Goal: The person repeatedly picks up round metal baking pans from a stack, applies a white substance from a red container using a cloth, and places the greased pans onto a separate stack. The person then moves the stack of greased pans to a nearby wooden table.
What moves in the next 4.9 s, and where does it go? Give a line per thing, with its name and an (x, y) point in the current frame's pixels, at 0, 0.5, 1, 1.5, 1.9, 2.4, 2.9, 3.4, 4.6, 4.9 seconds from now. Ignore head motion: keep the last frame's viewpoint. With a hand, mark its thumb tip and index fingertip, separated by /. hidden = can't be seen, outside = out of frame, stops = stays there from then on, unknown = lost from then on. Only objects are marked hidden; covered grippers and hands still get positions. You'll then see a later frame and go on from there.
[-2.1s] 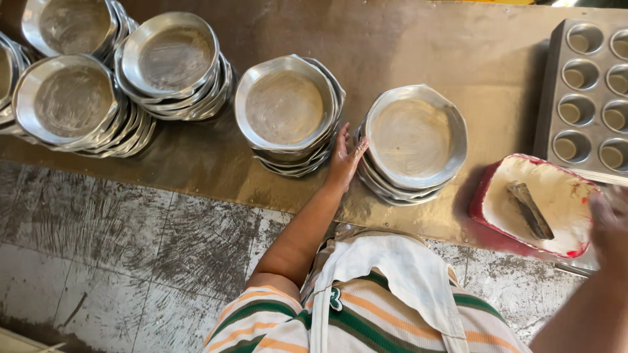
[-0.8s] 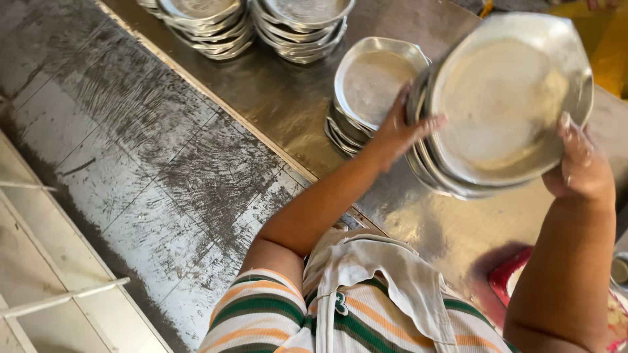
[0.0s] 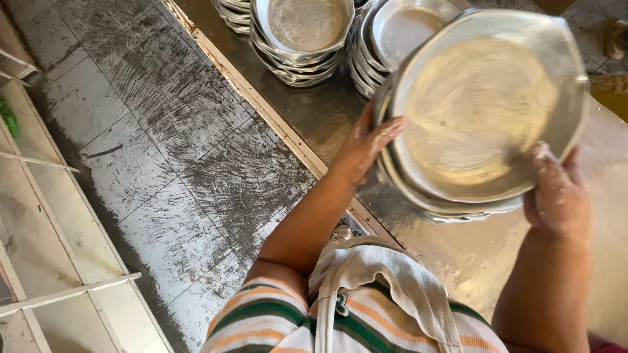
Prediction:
short stack of round metal pans: (481, 116) (263, 144) (118, 177) outside outside outside outside outside stops
left hand: (394, 124)/(380, 96) (227, 165)/(219, 145) (106, 215)/(110, 202) outside/(11, 183) outside outside outside outside (338, 55)/(350, 61) (405, 41)/(409, 61)
right hand: (540, 149)/(551, 125) (331, 143)/(336, 115) (194, 157)/(192, 133) (63, 122)/(59, 102) outside outside outside (118, 83)/(131, 80) (363, 166)/(372, 164) (401, 153)/(406, 152)

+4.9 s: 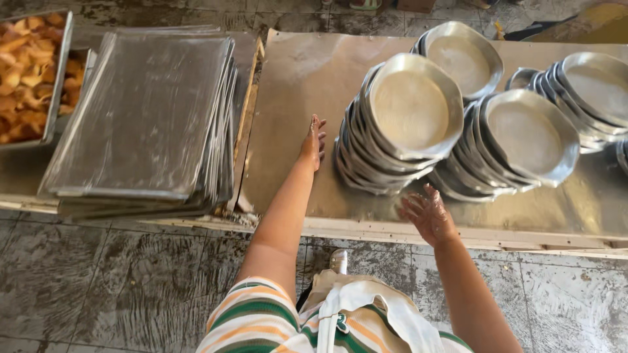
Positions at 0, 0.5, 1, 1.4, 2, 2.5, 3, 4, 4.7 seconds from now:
tall stack of round metal pans: (400, 123) (422, 111) (406, 134) (328, 192) outside outside outside outside outside
round greased metal pan: (413, 106) (437, 89) (417, 113) (317, 198) outside outside outside outside outside
left hand: (314, 116)/(326, 120) (360, 98)/(375, 112) (334, 139)/(351, 143) (269, 197)/(286, 190) outside outside outside outside outside
right hand: (439, 194)/(423, 182) (447, 179)/(425, 168) (441, 192)/(421, 181) (391, 217)/(369, 206) outside outside outside outside outside

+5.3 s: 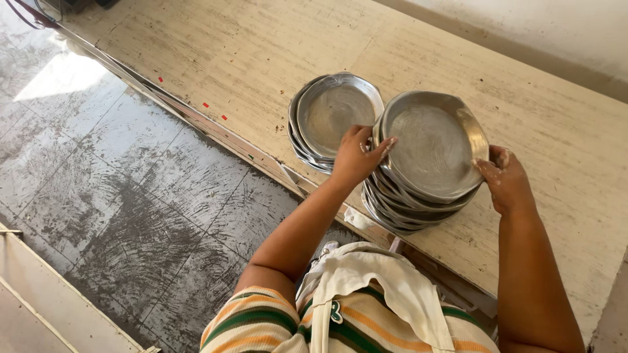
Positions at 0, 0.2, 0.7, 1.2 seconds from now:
round greased metal pan: (433, 146) (440, 140) (428, 102) (336, 110)
round greased metal pan: hidden hidden (449, 182) (481, 80)
left hand: (394, 140)/(376, 129) (397, 142)/(379, 124) (366, 114)/(358, 103) (300, 118)/(290, 112)
right hand: (480, 158)/(486, 148) (480, 156)/(488, 145) (500, 146)/(494, 145) (502, 103)/(511, 93)

